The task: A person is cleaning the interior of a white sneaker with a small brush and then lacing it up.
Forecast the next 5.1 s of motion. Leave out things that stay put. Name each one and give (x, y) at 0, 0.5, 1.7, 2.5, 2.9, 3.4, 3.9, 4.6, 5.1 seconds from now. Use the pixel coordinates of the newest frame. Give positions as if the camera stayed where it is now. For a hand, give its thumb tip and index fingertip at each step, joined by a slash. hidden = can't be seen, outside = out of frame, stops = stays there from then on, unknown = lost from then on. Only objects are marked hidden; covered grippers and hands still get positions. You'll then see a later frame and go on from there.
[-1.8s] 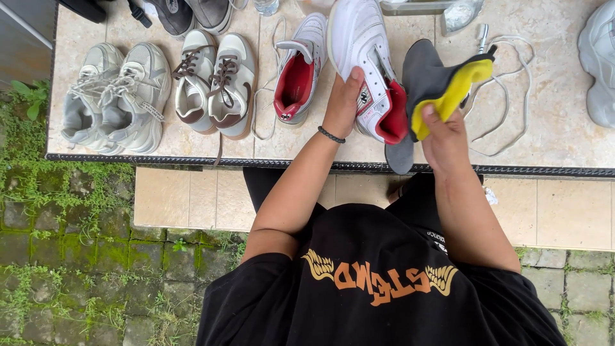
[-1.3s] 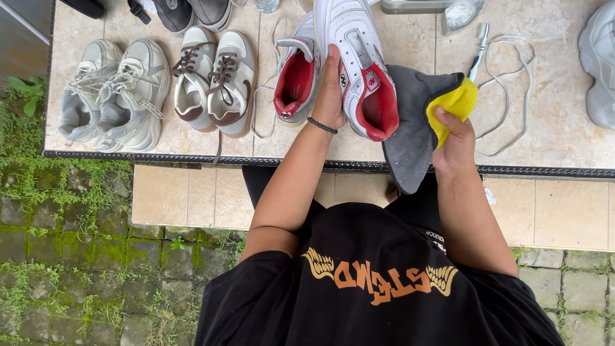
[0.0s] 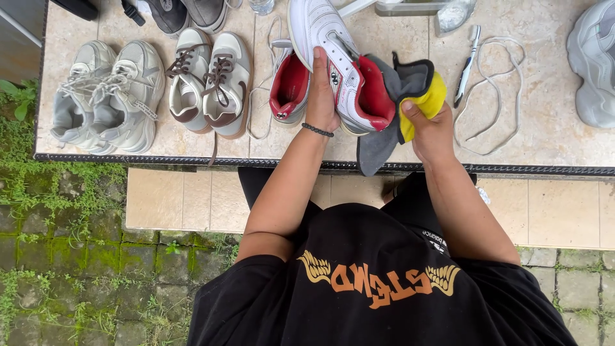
white sneaker with red lining: (340, 58) (322, 53) (369, 57) (368, 51) (362, 50) (360, 50) (357, 56) (363, 60) (364, 65)
gray and yellow cloth: (400, 104) (407, 94) (410, 102) stops
white and dark blue toothbrush: (467, 65) (467, 65) (475, 68) (408, 120) (412, 117) (394, 129) (409, 130) (409, 128) (405, 119)
left hand: (314, 50)/(337, 40) (294, 52)/(322, 34) (366, 47)/(345, 29) (372, 32)/(343, 23) (357, 36)/(329, 30) (361, 47)/(326, 46) (357, 48)/(318, 52) (343, 58)/(329, 63) (377, 107)/(376, 67)
right hand: (404, 102)/(407, 88) (416, 87)/(413, 82) (472, 69)/(472, 62) (412, 131)/(401, 118) (414, 126)/(406, 106) (392, 137)/(390, 113) (405, 138)/(406, 115) (403, 136)/(406, 112) (401, 128)/(402, 106)

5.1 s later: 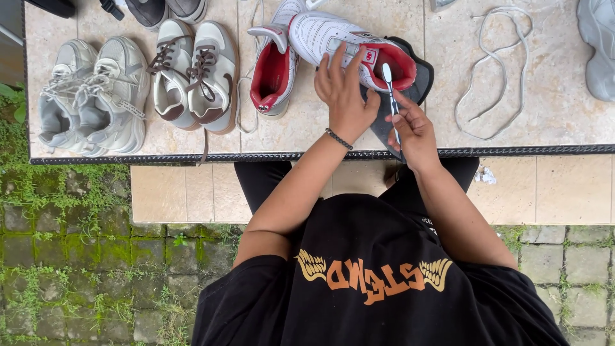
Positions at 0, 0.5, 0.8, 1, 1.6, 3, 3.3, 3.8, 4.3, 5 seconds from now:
white sneaker with red lining: (352, 50) (365, 62) (367, 61) (366, 62) (364, 58) (369, 62) (367, 61) (364, 60) (364, 56) (369, 56)
white and dark blue toothbrush: (394, 110) (406, 118) (399, 120) (403, 117) (416, 118) (398, 106) (418, 110) (395, 104) (407, 103) (432, 91)
left hand: (369, 94)/(365, 52) (377, 90)/(373, 86) (380, 88)/(374, 87) (383, 87)/(376, 85) (383, 86)/(376, 77) (385, 83)/(373, 77) (384, 83)/(372, 77) (381, 84)/(369, 76) (379, 80)/(372, 71) (376, 72)/(368, 61)
right hand: (394, 116)/(395, 92) (409, 124)/(407, 104) (403, 128)/(402, 108) (404, 127)/(404, 105) (417, 126)/(417, 105) (400, 116)/(401, 91) (420, 122)/(421, 99) (397, 116)/(398, 93) (410, 113)/(409, 91) (432, 102)/(430, 115)

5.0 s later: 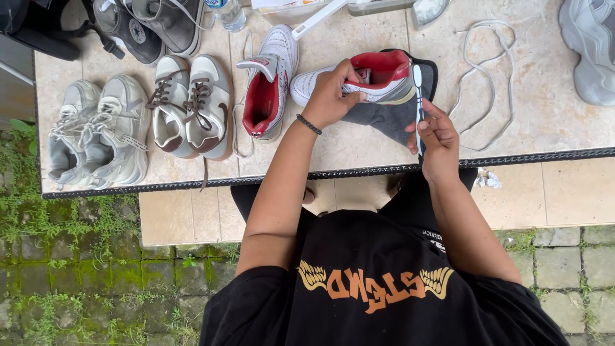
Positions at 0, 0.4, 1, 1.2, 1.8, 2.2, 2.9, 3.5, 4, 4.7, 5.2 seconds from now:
white and dark blue toothbrush: (420, 111) (425, 109) (427, 102) (416, 107) (416, 110) (438, 99) (430, 100) (430, 104) (434, 101) (413, 117) (422, 109)
left hand: (364, 95)/(355, 86) (392, 105)/(383, 86) (383, 109)/(382, 100) (389, 108)/(381, 107) stops
right hand: (420, 121)/(420, 133) (428, 108)/(420, 104) (424, 101)/(420, 109) (409, 107)/(411, 112) (415, 107)/(417, 109) (427, 98)/(429, 102) (424, 98)/(426, 103) (423, 103)/(425, 105) (426, 99)/(429, 101) (408, 115)/(405, 122) (419, 105)/(416, 115)

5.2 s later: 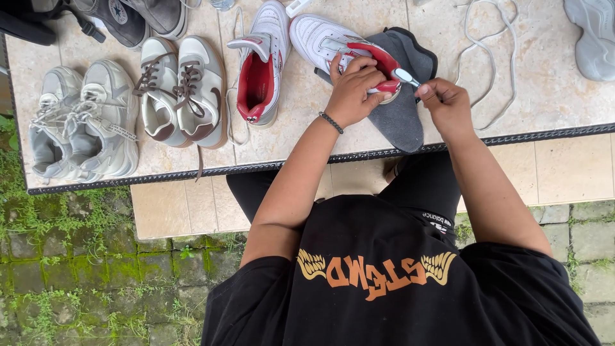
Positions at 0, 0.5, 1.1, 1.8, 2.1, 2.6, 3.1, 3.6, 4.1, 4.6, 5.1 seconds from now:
white sneaker with red lining: (346, 54) (347, 53) (346, 54) (356, 54) (371, 52) (371, 51) (375, 51) stops
white and dark blue toothbrush: (423, 89) (414, 96) (423, 91) (421, 109) (418, 109) (398, 101) (413, 96) (408, 104) (410, 100) (404, 104) (410, 98)
left hand: (387, 90)/(384, 88) (389, 92)/(381, 88) (389, 92)/(383, 91) (376, 90)/(382, 86) (343, 104)/(352, 97) (371, 109)/(362, 104) (373, 113)/(364, 108) stops
right hand: (420, 85)/(416, 95) (411, 93)/(406, 106) (421, 85)/(415, 101) (423, 94)/(411, 109) (424, 95)/(409, 104) (394, 99)/(387, 94) (406, 97)/(402, 88) (397, 106)/(393, 101) (395, 103)/(393, 100) (388, 105)/(389, 107) (396, 96)/(397, 100)

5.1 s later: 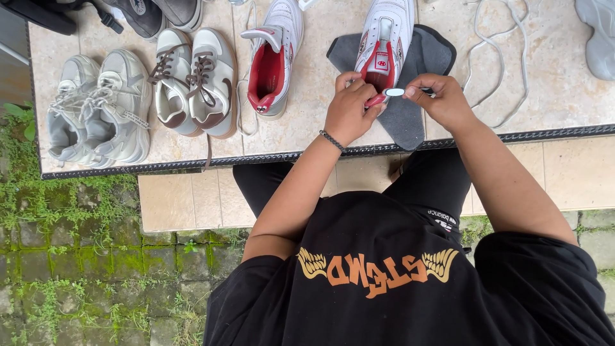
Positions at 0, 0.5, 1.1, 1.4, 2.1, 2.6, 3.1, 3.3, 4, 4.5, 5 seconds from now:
white and dark blue toothbrush: (417, 91) (411, 96) (414, 92) (418, 91) (417, 92) (414, 97) (389, 105) (391, 119) (391, 113) (380, 110) (392, 121)
left hand: (382, 106)/(374, 102) (381, 105)/(373, 103) (381, 106)/(374, 103) (381, 105)/(374, 103) (381, 106)/(373, 103) (380, 106)/(374, 100) (373, 115)/(365, 85) (374, 116)/(365, 89) (372, 113)/(369, 90) (371, 111)/(367, 80) (376, 114)/(367, 81)
right hand: (404, 89)/(404, 93) (396, 92)/(396, 97) (400, 89)/(401, 91) (405, 88)/(405, 89) (405, 89)/(405, 91) (400, 96)/(401, 97) (388, 104)/(386, 101) (384, 117)/(385, 116) (388, 111)/(384, 110) (377, 106)/(373, 105) (388, 120)/(389, 122)

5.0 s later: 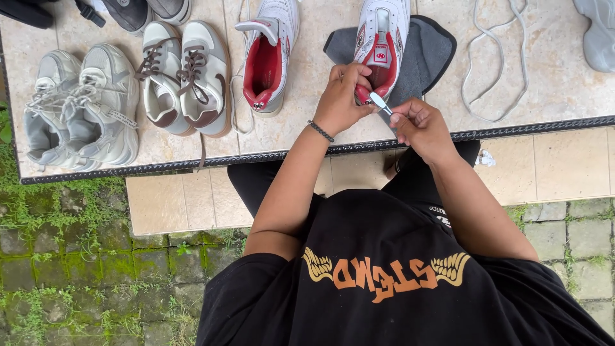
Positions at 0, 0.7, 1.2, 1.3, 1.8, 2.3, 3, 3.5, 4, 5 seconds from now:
white and dark blue toothbrush: (396, 117) (385, 112) (388, 111) (386, 110) (385, 110) (403, 120) (386, 109) (392, 113) (407, 113) (397, 124)
right hand: (391, 117)/(393, 118) (380, 106)/(378, 106) (383, 107)/(382, 108) (383, 106)/(380, 107) (382, 107)/(380, 107) (400, 115)/(398, 116) (382, 106)/(381, 107) (389, 110)/(386, 110) (403, 109)/(400, 109) (394, 119)/(392, 117)

